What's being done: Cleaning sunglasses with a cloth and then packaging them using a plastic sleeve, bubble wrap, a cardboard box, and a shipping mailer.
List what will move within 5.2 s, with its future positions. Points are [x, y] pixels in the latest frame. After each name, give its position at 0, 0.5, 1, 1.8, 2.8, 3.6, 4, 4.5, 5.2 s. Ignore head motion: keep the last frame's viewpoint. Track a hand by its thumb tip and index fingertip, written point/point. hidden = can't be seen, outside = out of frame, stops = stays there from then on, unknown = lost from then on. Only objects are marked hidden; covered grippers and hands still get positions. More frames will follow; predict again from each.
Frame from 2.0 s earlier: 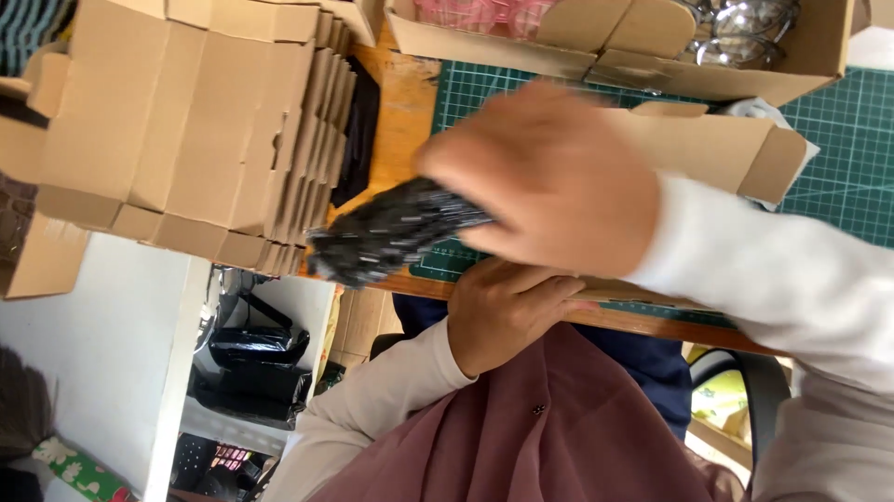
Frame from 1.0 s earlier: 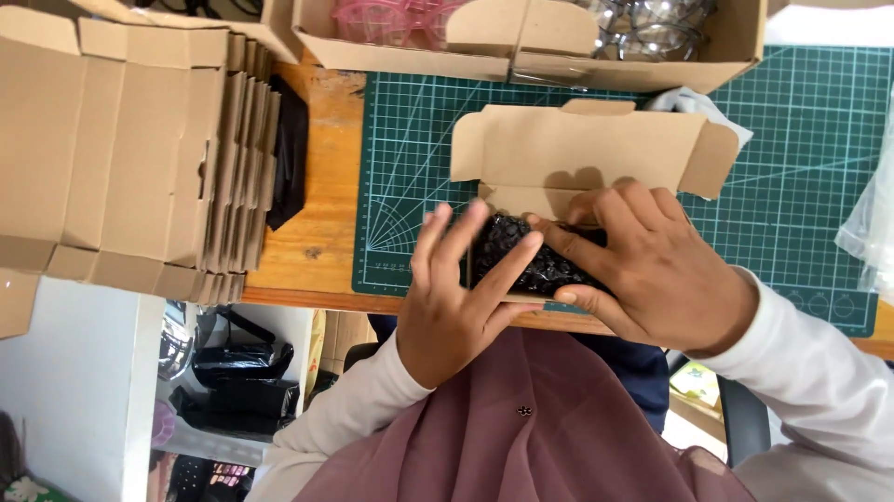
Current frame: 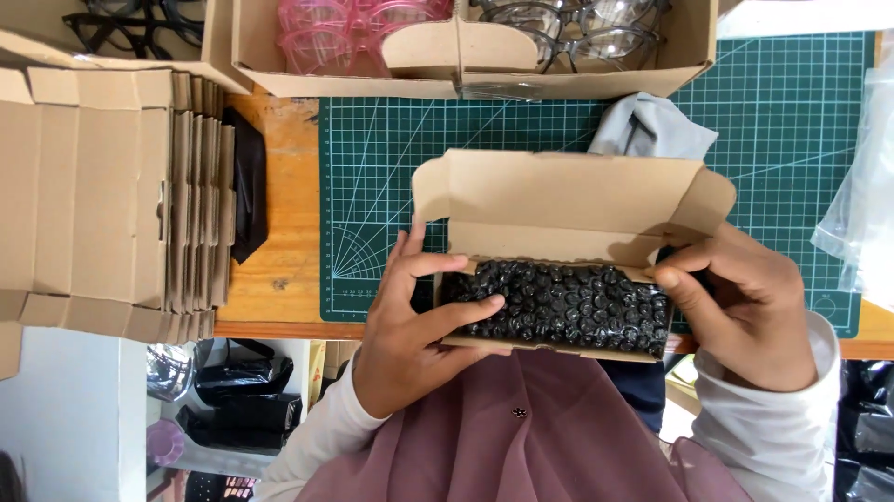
black bubble-wrapped bundle: [553, 303] [535, 293] [525, 280] [524, 283] [528, 274] [518, 298] hidden hidden hidden
small brown cardboard box: [559, 272] [535, 275] [527, 272] [526, 269] [530, 270] [528, 269] [530, 268] [533, 265] [681, 335]
left hand: [501, 340]/[496, 305] [490, 312]/[467, 280] [472, 317]/[345, 249] [470, 314]/[401, 252] [486, 305]/[396, 246] [481, 300]/[415, 264] [484, 295]/[431, 267] [482, 296]/[447, 276] [641, 376]/[638, 335]
right hand: [662, 272]/[653, 272] [663, 271]/[712, 259] [650, 275]/[680, 210] [657, 277]/[668, 247] [662, 278]/[690, 230] [636, 327]/[642, 307] [542, 335]/[558, 293] [520, 319]/[524, 298] [692, 379]/[693, 377]

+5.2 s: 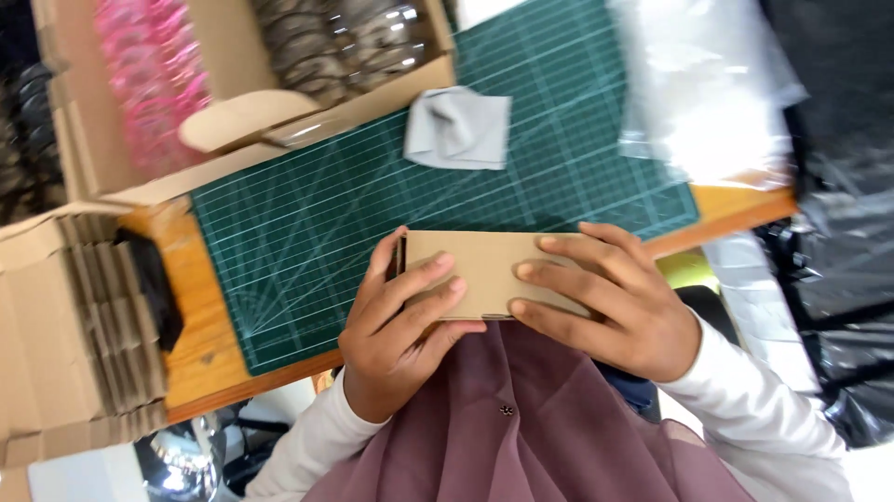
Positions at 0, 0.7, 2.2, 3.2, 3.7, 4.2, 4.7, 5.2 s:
small brown cardboard box: [503, 275] [787, 315] [611, 286] [592, 295] [561, 258] [525, 315] hidden hidden
black plastic shipping mailer: [842, 91] [842, 91] [366, 142] [395, 189] [426, 208] [420, 229] [425, 227] [448, 218]
left hand: [490, 321]/[458, 288] [846, 167]/[876, 144] [466, 266]/[452, 286] [474, 335]/[450, 357] [549, 386]/[506, 386] [501, 379]/[426, 281] [498, 374]/[417, 268] [431, 400]/[371, 287]
right hand: [532, 308]/[519, 305] [804, 370]/[816, 345] [643, 325]/[665, 331] [626, 347]/[636, 316] [539, 299]/[537, 291] [514, 348]/[512, 306] [511, 306]/[519, 300] [508, 278]/[509, 261]

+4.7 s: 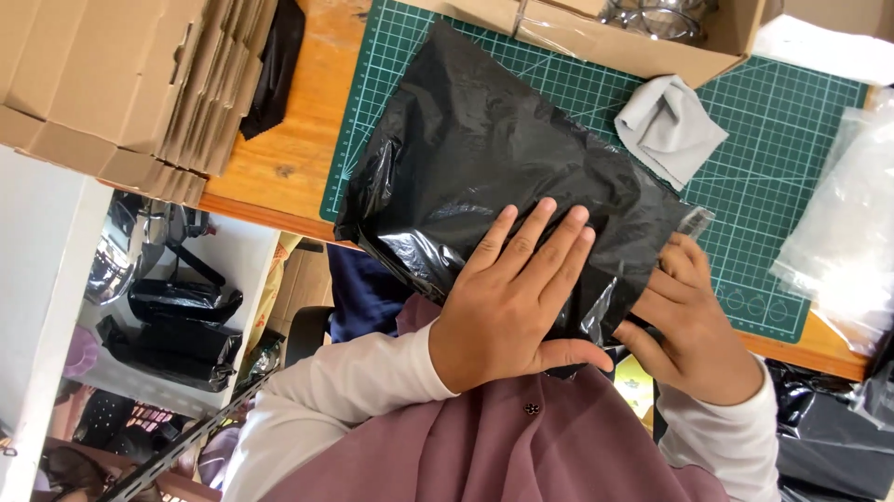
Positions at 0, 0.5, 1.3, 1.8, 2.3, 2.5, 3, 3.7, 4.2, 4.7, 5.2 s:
black plastic shipping mailer: [510, 195] [511, 196] [508, 213] [497, 201] [521, 183] [551, 196] [583, 195] [575, 183] [556, 181] [601, 174] [602, 189]
left hand: [615, 370]/[593, 231] [567, 358]/[572, 220] [469, 230]/[471, 172] [481, 347]/[473, 170] [528, 296]/[478, 150] [546, 309]/[523, 154] [472, 249]/[526, 208] [477, 254]/[491, 149] [468, 163]/[436, 47] [474, 155]/[484, 67] [506, 224]/[519, 165]
right hand: [615, 316]/[618, 316] [585, 288]/[593, 275] [641, 220]/[650, 180] [614, 285]/[640, 211] [551, 322]/[574, 238] [592, 337]/[639, 238] [528, 307]/[555, 237] [634, 275]/[626, 204] [669, 230]/[678, 164] [753, 204]/[816, 175] [504, 238]/[520, 157]

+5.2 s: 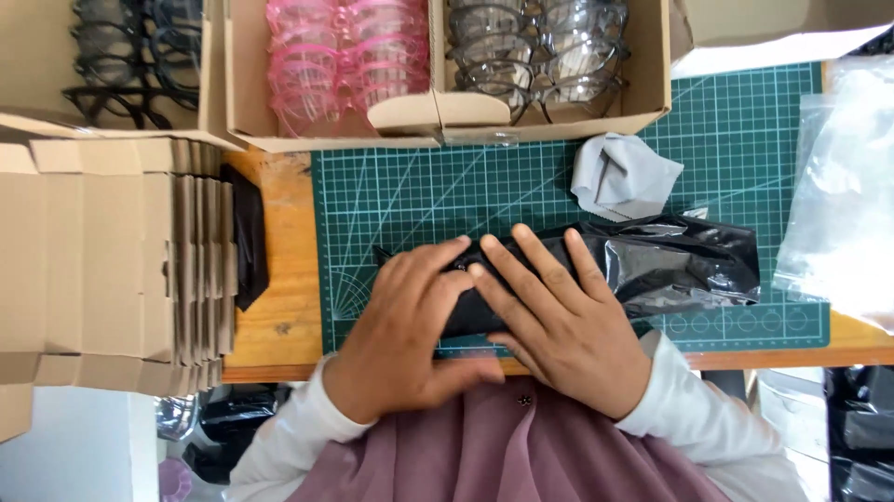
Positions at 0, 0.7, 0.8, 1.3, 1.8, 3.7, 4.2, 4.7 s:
black plastic shipping mailer: [559, 276] [540, 286] [531, 289] [697, 352] [736, 364] hidden hidden hidden
left hand: [478, 339]/[475, 274] [512, 344]/[476, 250] [522, 351]/[482, 251] [662, 399]/[634, 305] outside/[670, 327] [504, 360]/[532, 324] [435, 322]/[411, 301] [340, 371]/[355, 307]
right hand: [483, 343]/[474, 266] [598, 314]/[605, 242] [620, 308]/[621, 241] [637, 385]/[678, 277] [607, 425]/[635, 313] unknown

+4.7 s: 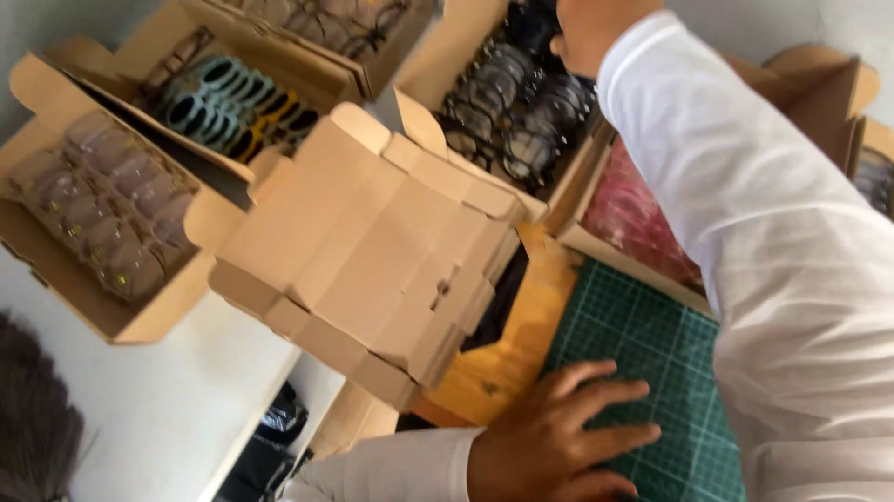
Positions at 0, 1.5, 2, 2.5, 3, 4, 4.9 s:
black sunglasses: hidden [848, 447] outside outside outside outside outside
left hand: [629, 486]/[655, 430] [789, 465]/[848, 380] [842, 468]/[820, 449] [859, 403]/[871, 359] [837, 374]/[870, 366] [811, 437]/[867, 435] [827, 388]/[874, 411]

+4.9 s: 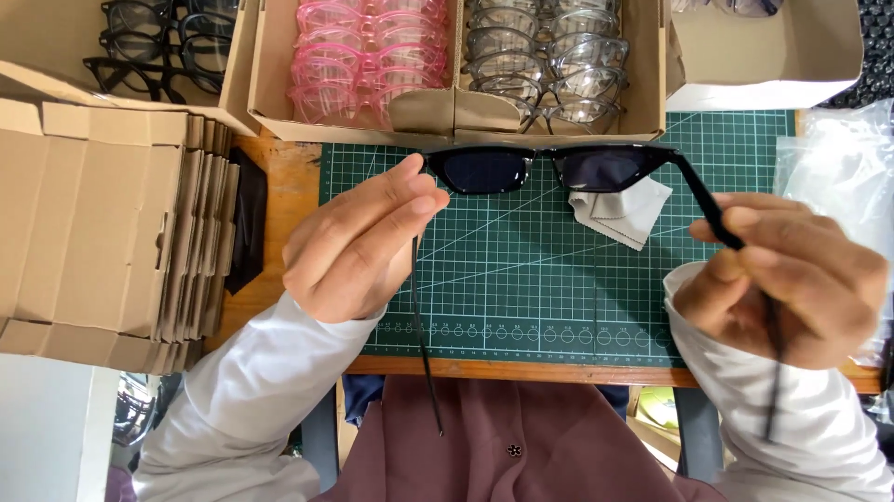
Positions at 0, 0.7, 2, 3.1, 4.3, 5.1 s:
black sunglasses: [545, 166] [551, 156] [555, 140] [547, 158] [624, 163] [560, 224]
left hand: [440, 189]/[428, 195] [444, 191]/[431, 198] [430, 196]/[423, 193] [499, 294]/[498, 306] [443, 197]/[435, 188] [428, 190]/[437, 161]
right hand: [724, 249]/[740, 250] [769, 216]/[780, 221] [774, 219]/[803, 226] [789, 144]/[811, 145] [722, 314]/[752, 341] [756, 185]/[758, 170]

